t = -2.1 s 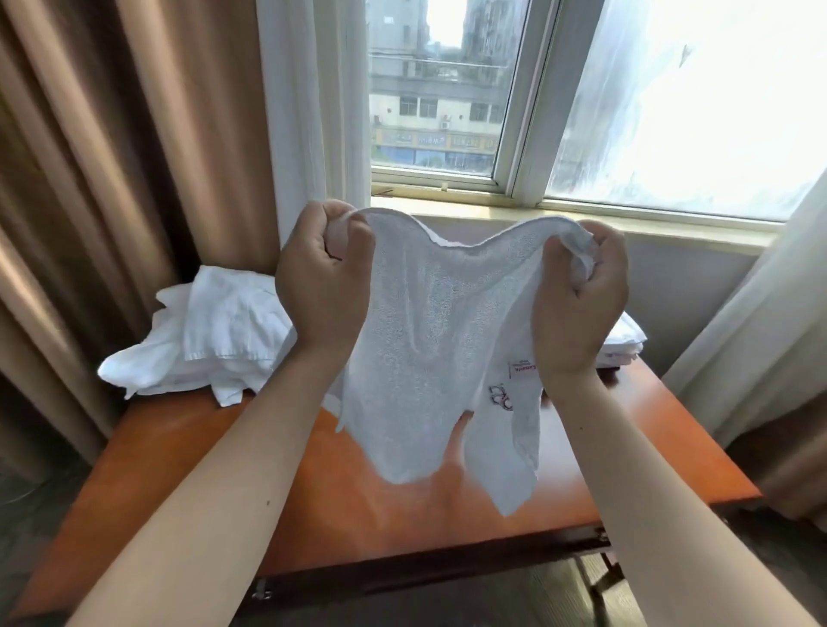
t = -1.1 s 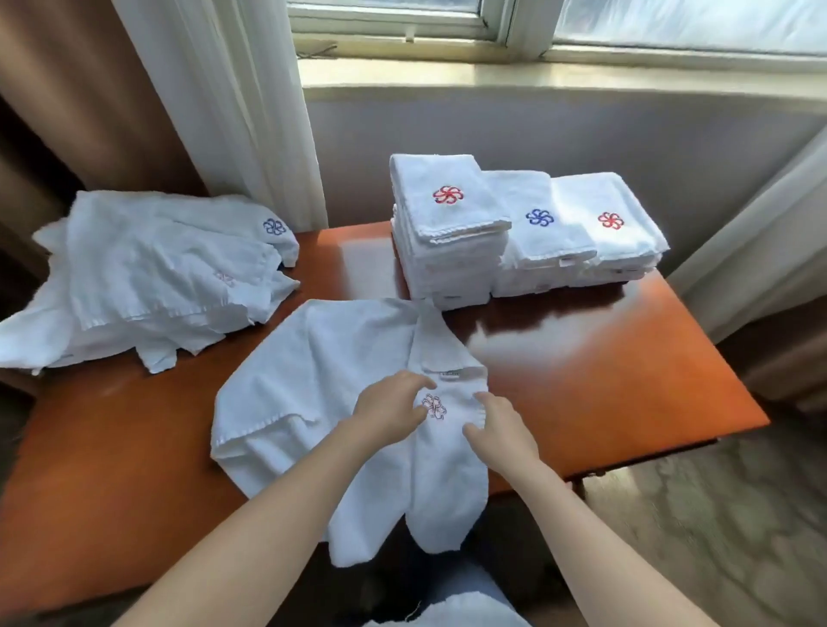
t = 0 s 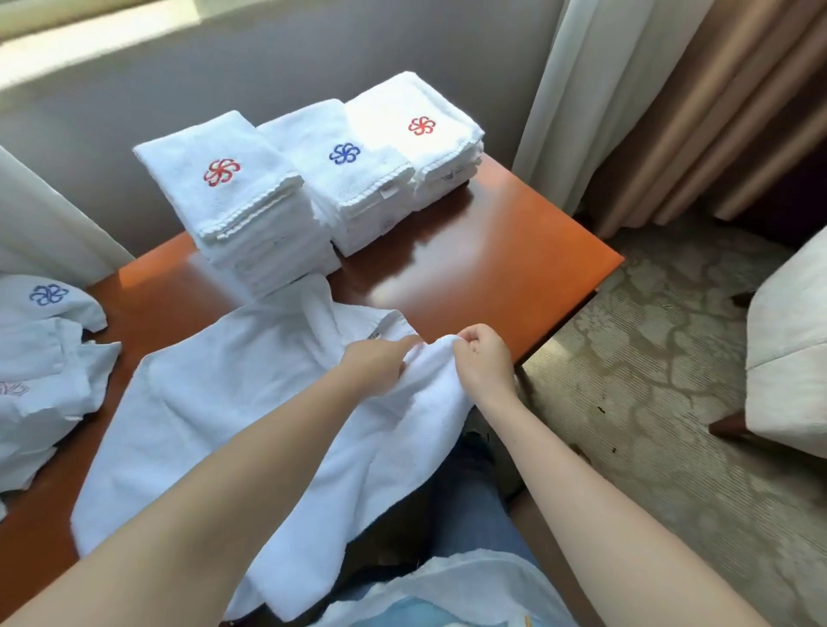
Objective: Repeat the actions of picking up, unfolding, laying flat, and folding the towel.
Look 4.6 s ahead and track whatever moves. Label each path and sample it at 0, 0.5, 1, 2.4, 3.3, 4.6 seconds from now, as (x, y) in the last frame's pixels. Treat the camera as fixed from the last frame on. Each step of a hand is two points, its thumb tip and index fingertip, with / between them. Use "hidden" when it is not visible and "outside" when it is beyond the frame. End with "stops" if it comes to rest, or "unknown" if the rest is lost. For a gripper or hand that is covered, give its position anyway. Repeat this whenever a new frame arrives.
white towel with red flower logo: (278, 401) (449, 347) (474, 326) (460, 313) (412, 322) (445, 332)
left hand: (401, 357)/(417, 339) (484, 264)/(491, 237) (501, 232)/(511, 218) (425, 207)/(424, 206) (505, 275)/(499, 272) (353, 413)/(332, 394)
right hand: (459, 344)/(453, 343) (556, 238)/(548, 237) (553, 221)/(545, 211) (504, 150)/(495, 136) (554, 215)/(537, 210) (362, 344)/(345, 343)

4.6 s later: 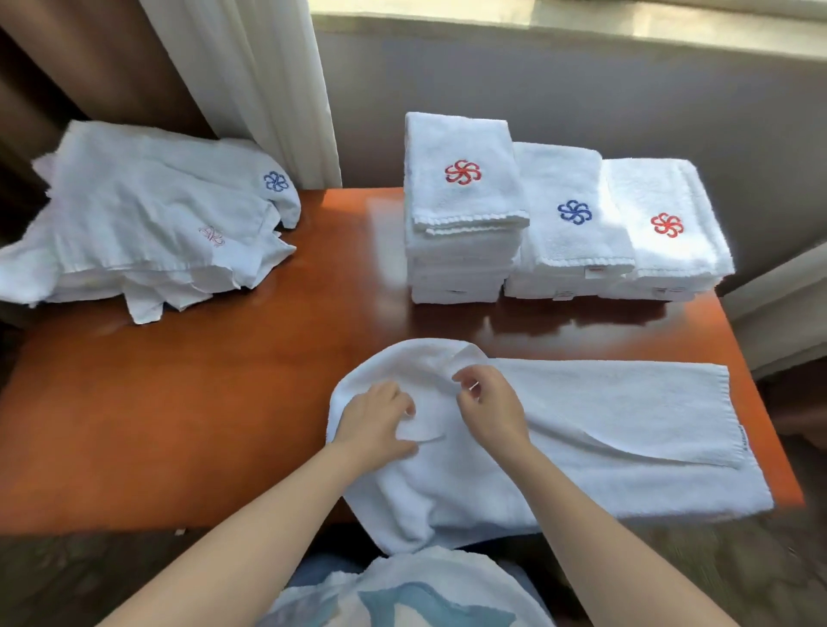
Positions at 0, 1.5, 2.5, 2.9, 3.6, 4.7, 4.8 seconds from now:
white towel with red flower logo: (549, 440) (445, 441) (415, 397) (413, 456) (361, 446) (421, 424) (375, 456)
left hand: (418, 441)/(412, 410) (243, 376)/(271, 374) (314, 467)/(299, 452) (305, 435)/(291, 423) (204, 425)/(190, 403) (239, 372)/(255, 375) (241, 389)/(256, 394)
right hand: (467, 391)/(454, 379) (293, 409)/(304, 416) (319, 426)/(313, 435) (289, 382)/(285, 389) (269, 361)/(255, 354) (347, 393)/(339, 394) (343, 406)/(336, 408)

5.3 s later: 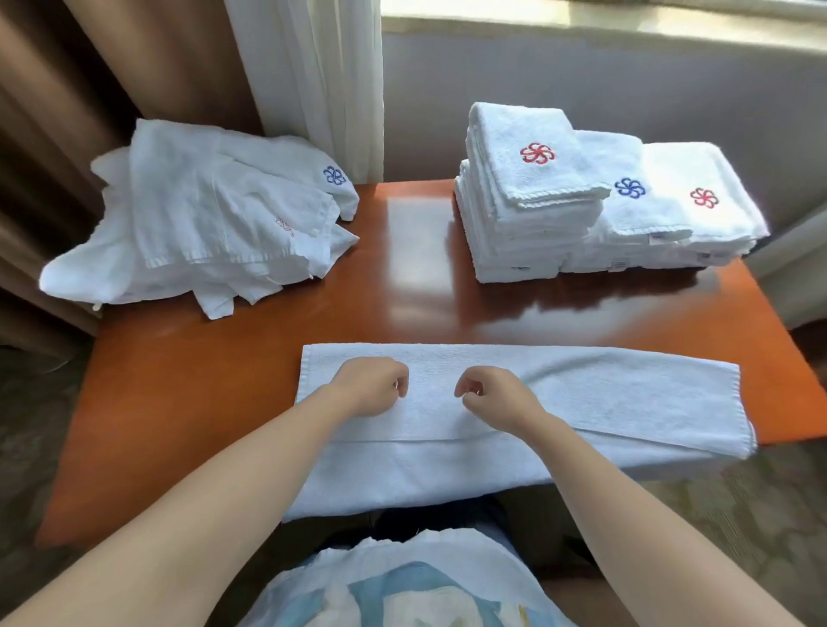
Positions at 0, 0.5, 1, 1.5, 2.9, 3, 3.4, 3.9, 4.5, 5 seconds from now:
white towel with red flower logo: (498, 433) (508, 425) (507, 408) (541, 387) (585, 364) (612, 396) (598, 396) (577, 385) (524, 350) (515, 364)
left hand: (382, 380)/(402, 390) (538, 377)/(552, 382) (636, 391)/(644, 368) (634, 344)/(633, 346) (671, 344)/(664, 340) (642, 342)/(637, 339) (515, 356)/(510, 351) (427, 376)/(412, 343) (381, 324)/(375, 291) (374, 406)/(372, 366)
right hand: (474, 395)/(458, 399) (623, 409)/(613, 404) (728, 404)/(730, 382) (731, 362)/(724, 359) (730, 328)/(720, 306) (695, 328)/(681, 305) (569, 350)/(546, 328) (476, 385)/(460, 345) (425, 345)/(420, 301) (431, 407)/(421, 372)

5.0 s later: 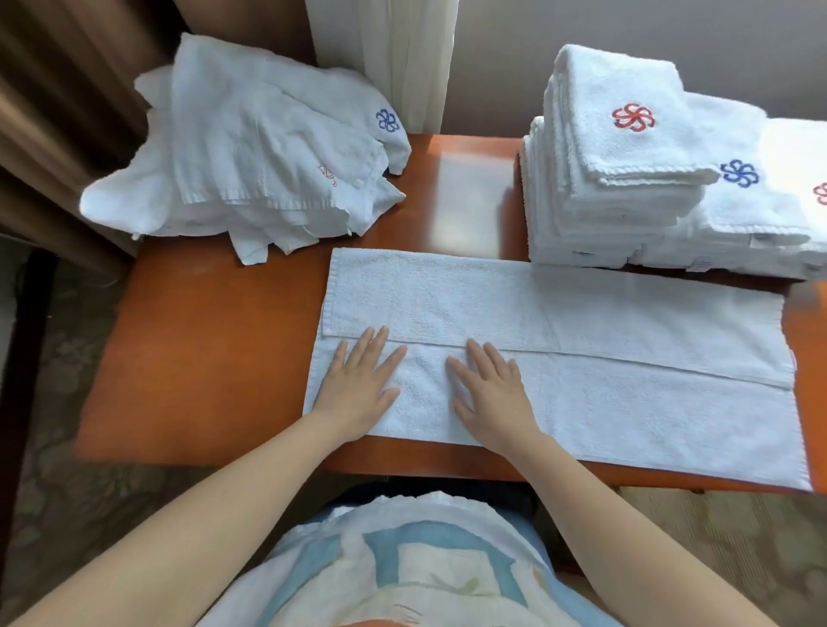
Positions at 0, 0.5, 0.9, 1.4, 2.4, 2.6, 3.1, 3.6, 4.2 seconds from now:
white towel with red flower logo: (556, 362) (552, 371) (551, 378) (551, 382) (559, 318) (561, 310) (555, 316) (537, 339) (517, 337)
left hand: (397, 381)/(400, 339) (386, 460)/(397, 405) (363, 479)/(367, 451) (368, 414)/(365, 412) (365, 277)/(363, 278) (352, 277)/(360, 268) (397, 325)/(392, 282) (416, 332)/(417, 293) (606, 363)/(613, 326)
right hand: (456, 392)/(451, 353) (448, 463)/(437, 407) (472, 481)/(455, 458) (484, 432)/(482, 427) (482, 280)/(470, 281) (478, 279)/(473, 280) (480, 296)/(469, 286) (505, 337)/(491, 294) (679, 388)/(669, 342)

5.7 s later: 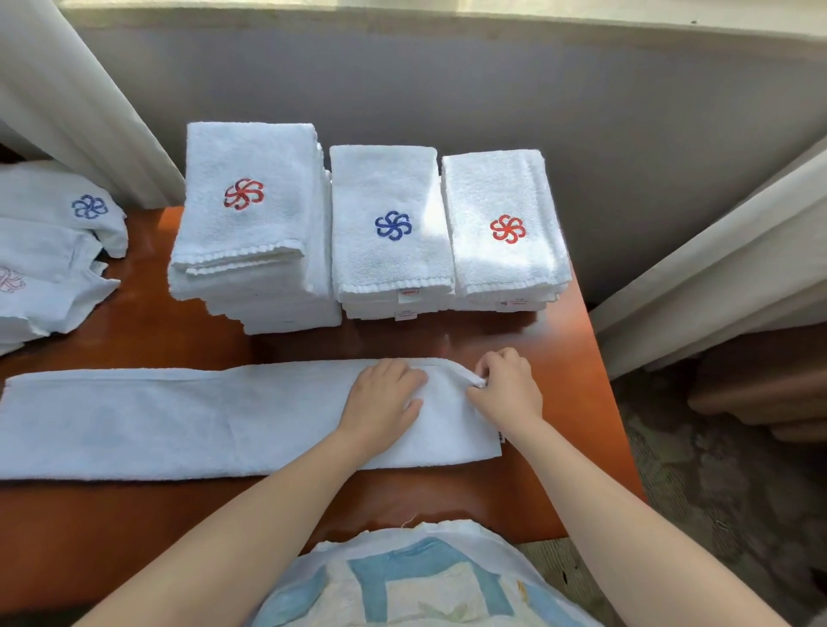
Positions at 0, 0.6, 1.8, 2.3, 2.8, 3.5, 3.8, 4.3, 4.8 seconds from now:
white towel with red flower logo: (252, 420) (286, 418) (249, 421) (224, 426) (237, 445) (354, 424) (369, 418) (362, 414) (348, 413)
left hand: (417, 394)/(422, 374) (395, 411)/(399, 381) (96, 407)/(87, 361) (82, 395)/(72, 390) (179, 387)/(190, 353) (240, 393)/(266, 375) (262, 412)/(268, 374) (271, 430)/(262, 370) (265, 437)/(268, 381)
right hand: (478, 386)/(478, 378) (467, 387)/(467, 340) (144, 432)/(152, 383) (151, 426)/(155, 389) (91, 435)/(130, 396) (323, 433)/(313, 402) (331, 422)/(328, 382) (316, 405)/(325, 350) (299, 407)/(318, 365)

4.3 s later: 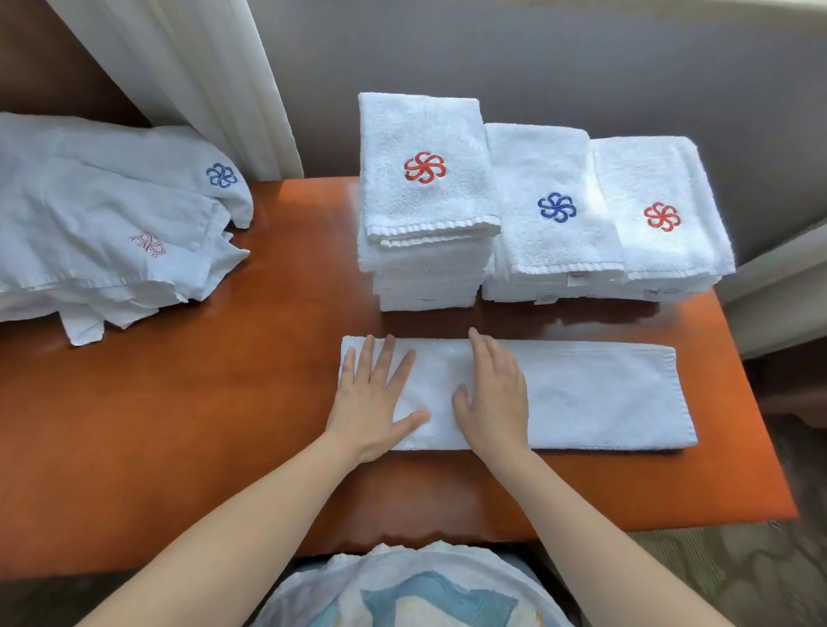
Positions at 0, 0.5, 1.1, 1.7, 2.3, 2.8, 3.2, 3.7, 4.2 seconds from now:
white towel with red flower logo: (530, 394) (514, 393) (514, 393) (509, 404) (519, 406) (495, 408) (469, 410) (430, 422) (403, 408)
left hand: (423, 405)/(406, 346) (406, 413)/(403, 358) (455, 407)/(451, 356) (557, 414)/(549, 363) (561, 414)/(553, 360) (535, 390)/(545, 364) (471, 406)/(489, 372) (419, 365)/(435, 376) (339, 341)/(361, 359)
right hand: (465, 384)/(476, 330) (439, 385)/(451, 345) (506, 384)/(513, 340) (632, 406)/(662, 369) (650, 380)/(658, 391) (621, 366)/(620, 356) (544, 362)/(545, 354) (426, 358)/(430, 347) (361, 383)/(376, 367)

